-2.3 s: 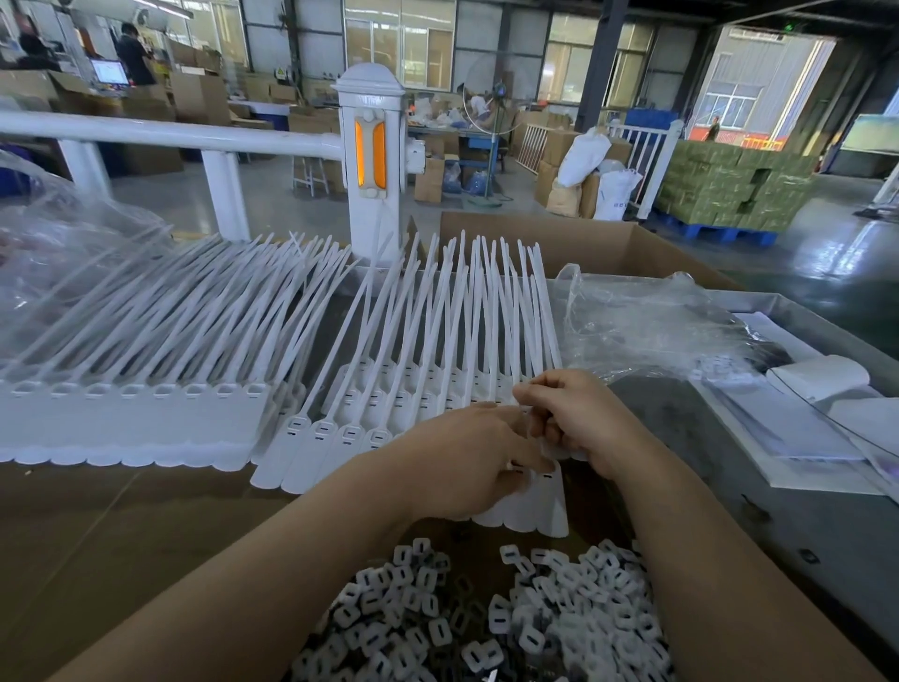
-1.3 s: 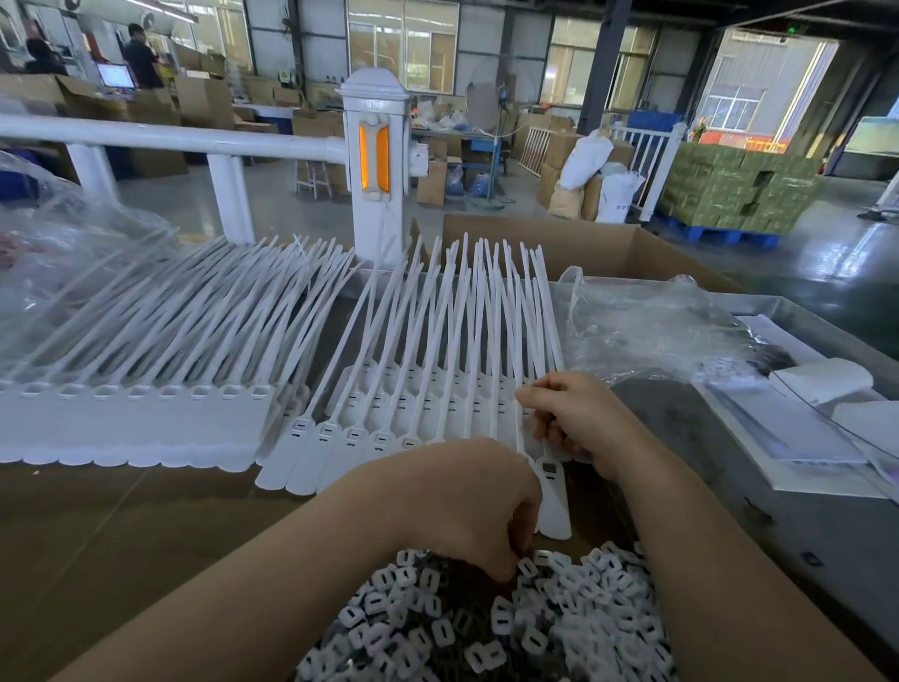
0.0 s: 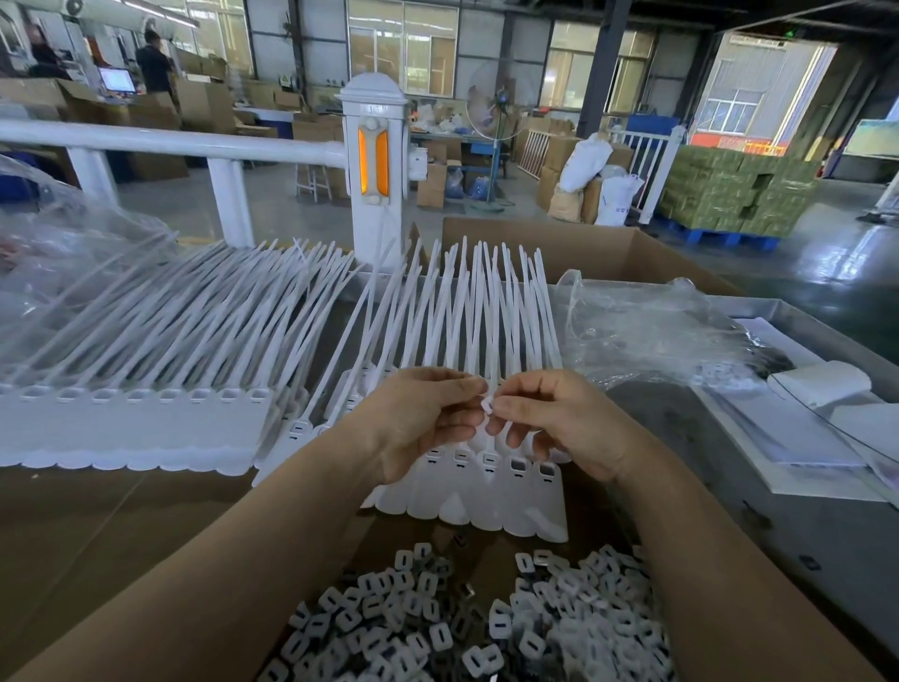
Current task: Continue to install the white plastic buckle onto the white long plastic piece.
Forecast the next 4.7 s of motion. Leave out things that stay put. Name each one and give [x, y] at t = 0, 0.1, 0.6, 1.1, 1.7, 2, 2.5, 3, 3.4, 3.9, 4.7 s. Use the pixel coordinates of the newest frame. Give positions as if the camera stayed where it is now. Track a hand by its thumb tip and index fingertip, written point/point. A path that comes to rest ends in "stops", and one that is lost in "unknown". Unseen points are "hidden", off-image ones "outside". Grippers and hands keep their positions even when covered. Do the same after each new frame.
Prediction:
white plastic seal tie strip: [435, 471] [435, 471] [435, 471] [401, 418] [401, 418] [401, 419] [403, 403] [404, 401] [422, 414] [412, 402] [421, 415]
small white plastic buckle: [487, 405] [490, 402] [497, 409] [521, 461] hidden hidden hidden [522, 472] stops
small white plastic buckle: [542, 558] [542, 558] [542, 558] [542, 558] [542, 558] [542, 558] [542, 558] [542, 558] [532, 496] [521, 428] hidden
left hand: [481, 387]/[490, 390] [482, 386]/[488, 390] [489, 400]/[493, 401] [524, 439]/[524, 450] [517, 444]/[515, 452] [529, 451]/[513, 450] [518, 453]/[540, 459] [508, 458]/[538, 463] [551, 562]/[564, 553] [528, 438]/[523, 444] [550, 449]/[552, 455]
right hand: [489, 404]/[485, 411] [493, 404]/[487, 410] [499, 396]/[497, 406] [506, 389]/[505, 400] stops

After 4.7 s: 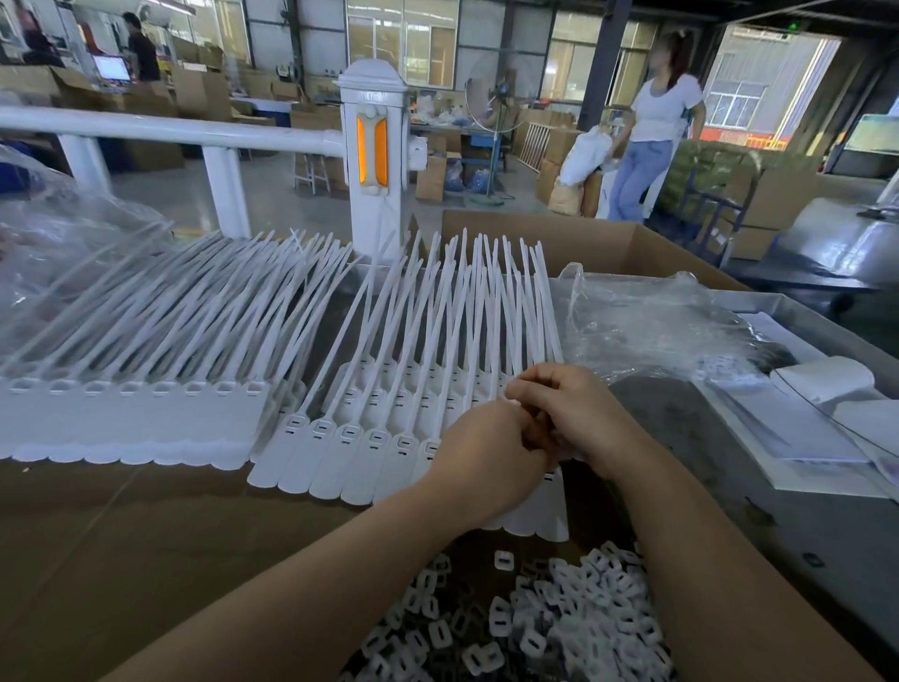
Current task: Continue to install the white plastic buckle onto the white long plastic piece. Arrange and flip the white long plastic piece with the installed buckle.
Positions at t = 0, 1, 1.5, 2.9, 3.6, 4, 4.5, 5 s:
white plastic seal tie strip: [419, 411] [420, 399] [412, 397] [420, 414] [439, 365] [460, 370] [472, 372] [463, 353]
stack of white seal tie strips: [454, 377] [454, 377] [454, 377] [454, 377] [454, 377] [454, 377] [454, 377] [458, 357]
left hand: [549, 445]/[551, 452] [532, 468]/[567, 461] [509, 485]/[551, 434] [338, 302]/[358, 310] [333, 290]/[349, 294] [384, 338]/[364, 300] [440, 444]/[459, 371] [445, 440]/[461, 381]
right hand: [506, 385]/[506, 397] [508, 380]/[504, 394] [508, 382]/[504, 396] [502, 407]/[545, 455] [542, 381]/[540, 383] [549, 382]/[550, 392] [502, 401]/[526, 314] [455, 438]/[445, 364]

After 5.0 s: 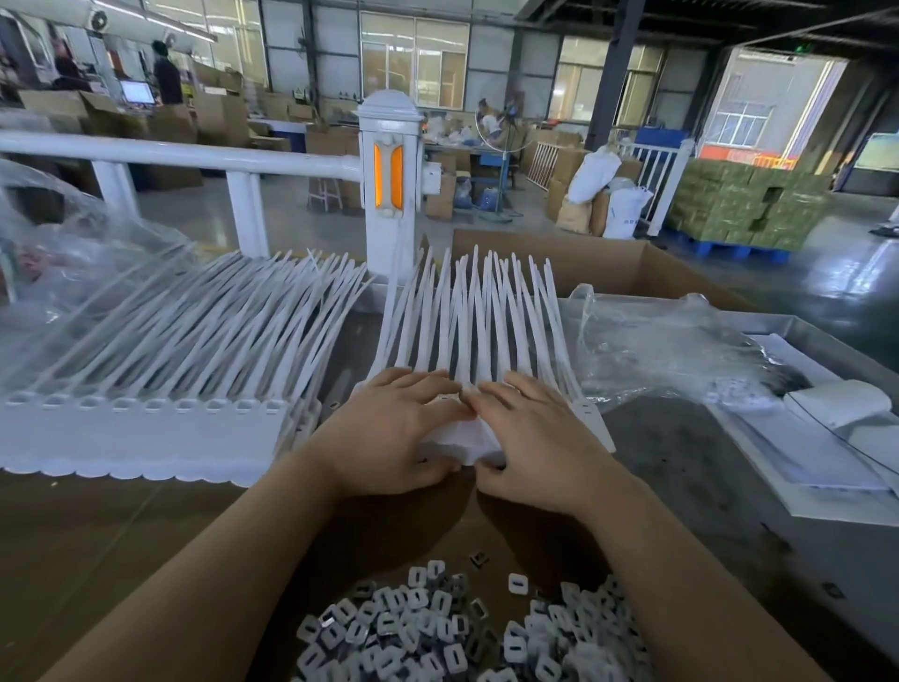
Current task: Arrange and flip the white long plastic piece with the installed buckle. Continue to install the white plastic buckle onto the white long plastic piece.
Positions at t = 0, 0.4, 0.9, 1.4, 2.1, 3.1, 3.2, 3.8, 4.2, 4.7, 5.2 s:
white plastic seal tie strip: [162, 388] [162, 388] [162, 388] [155, 388] [113, 400] [459, 284] [478, 366] [487, 331] [479, 396] [493, 448] [470, 520]
white plastic seal tie strip: hidden hidden hidden hidden [234, 448] [234, 448] [234, 448] [190, 453] [85, 461] [65, 475] [65, 475]
left hand: [459, 460]/[475, 401] [451, 427]/[460, 392] [309, 376]/[268, 355] [321, 358]/[250, 357] [284, 316]/[263, 348] [519, 338]/[487, 357] [530, 403]/[467, 428] [416, 469]/[397, 468] [305, 428]/[303, 438] [472, 503]/[483, 406] [421, 539]/[481, 466]
right hand: [469, 458]/[459, 383] [478, 425]/[470, 381] [485, 426]/[470, 384] [487, 426]/[470, 386] [486, 428]/[470, 388] [516, 362]/[493, 343] [553, 361]/[526, 344] [595, 362]/[570, 346] [577, 398]/[549, 396] [597, 421]/[612, 425] [453, 576]/[438, 559]

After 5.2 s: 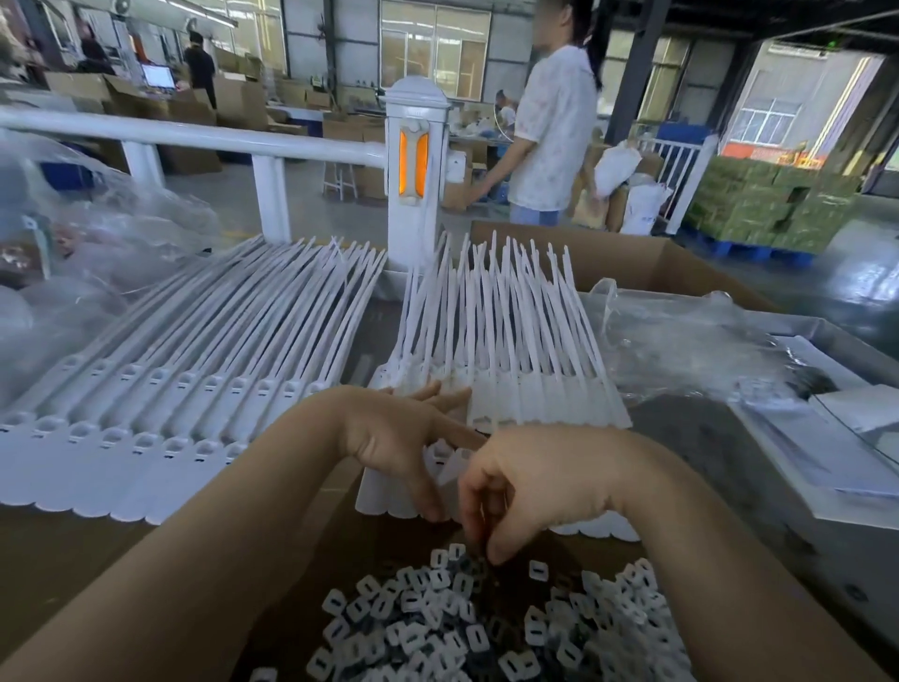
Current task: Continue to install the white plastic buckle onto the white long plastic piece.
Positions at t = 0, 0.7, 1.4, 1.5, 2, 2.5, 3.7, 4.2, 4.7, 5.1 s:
small metal clip: hidden [441, 479] [438, 465] [437, 461] [441, 454] [438, 477] [441, 445] [403, 424] [386, 452] [385, 453]
left hand: [442, 522]/[502, 454] [446, 408]/[462, 397] [427, 476]/[437, 463] [427, 471]/[436, 455] [432, 465]/[443, 437] [423, 482]/[443, 457] [450, 440]/[449, 449] [401, 424]/[397, 426] [393, 446]/[380, 451] [389, 449]/[375, 448]
right hand: [475, 558]/[460, 541] [445, 491]/[447, 477] [442, 468]/[442, 461] [442, 472]/[444, 459] [434, 475]/[435, 446] [435, 494]/[435, 470] [438, 456]/[444, 436] [437, 444]/[445, 432] stops

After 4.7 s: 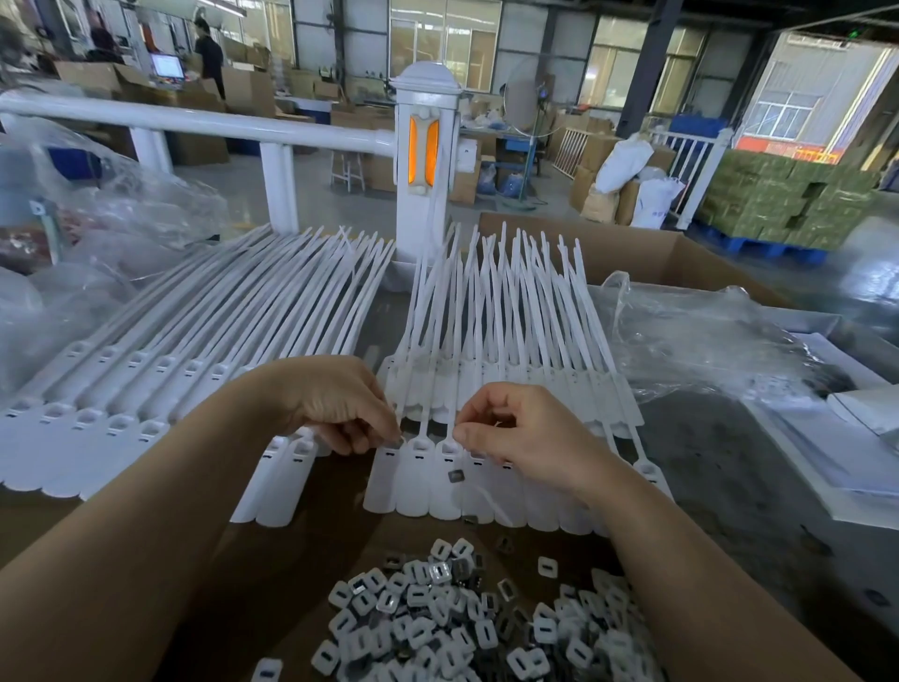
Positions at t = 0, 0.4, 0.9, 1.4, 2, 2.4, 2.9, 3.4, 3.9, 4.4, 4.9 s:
small white plastic buckle: hidden hidden hidden hidden hidden hidden hidden [441, 418] [395, 442] [395, 446] hidden
left hand: [402, 438]/[388, 442] [397, 441]/[383, 439] [400, 440]/[381, 439] [402, 432]/[389, 440] [401, 440]/[389, 441] [402, 441]/[389, 439] [444, 413]/[433, 429] [434, 412]/[437, 415] [399, 435]/[396, 434] [400, 434]/[403, 437] [403, 441]/[397, 432]
right hand: [450, 431]/[456, 429] [448, 432]/[454, 430] [454, 452]/[454, 446] [452, 475]/[454, 473] [457, 488]/[449, 486] [440, 538]/[428, 524] [430, 477]/[431, 466] [432, 431]/[442, 413] [443, 440]/[440, 437] stops

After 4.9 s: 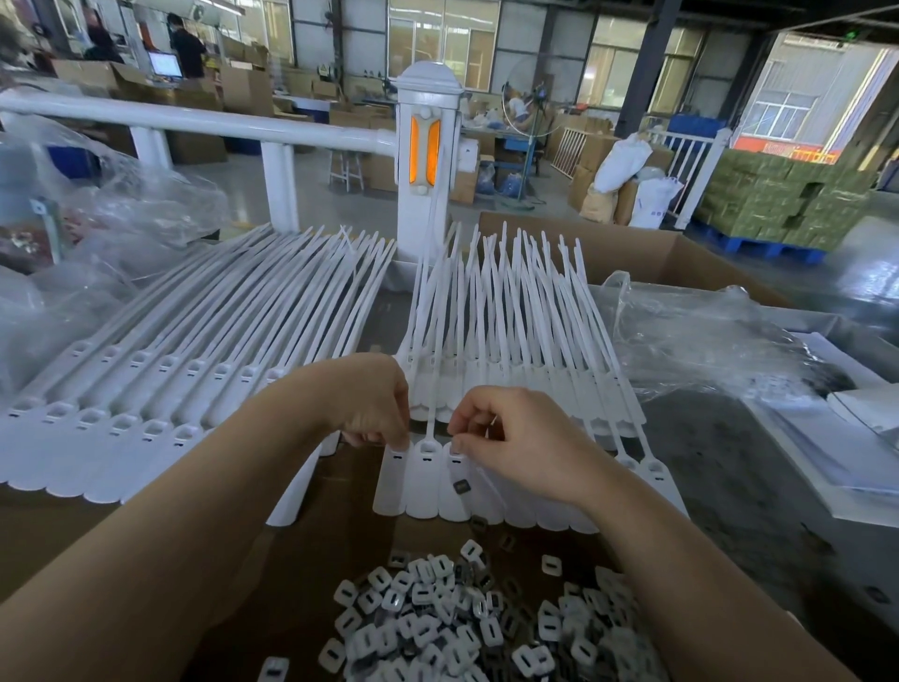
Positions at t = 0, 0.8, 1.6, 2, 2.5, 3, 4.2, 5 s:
small metal clip: hidden hidden [448, 411] [453, 404] [458, 401] [455, 405] [433, 449] hidden
left hand: [406, 440]/[401, 431] [409, 439]/[399, 432] [449, 403]/[453, 418] [453, 411]/[445, 411] [445, 385]/[448, 397] [450, 403]/[440, 413] [442, 446]/[425, 448] [442, 446]/[422, 446]
right hand: [448, 440]/[444, 433] [387, 550]/[363, 534] [447, 411]/[452, 407] [454, 399]/[450, 403] [464, 397]/[456, 407] [461, 396]/[456, 405] [462, 418]/[459, 422] [371, 575]/[346, 559]

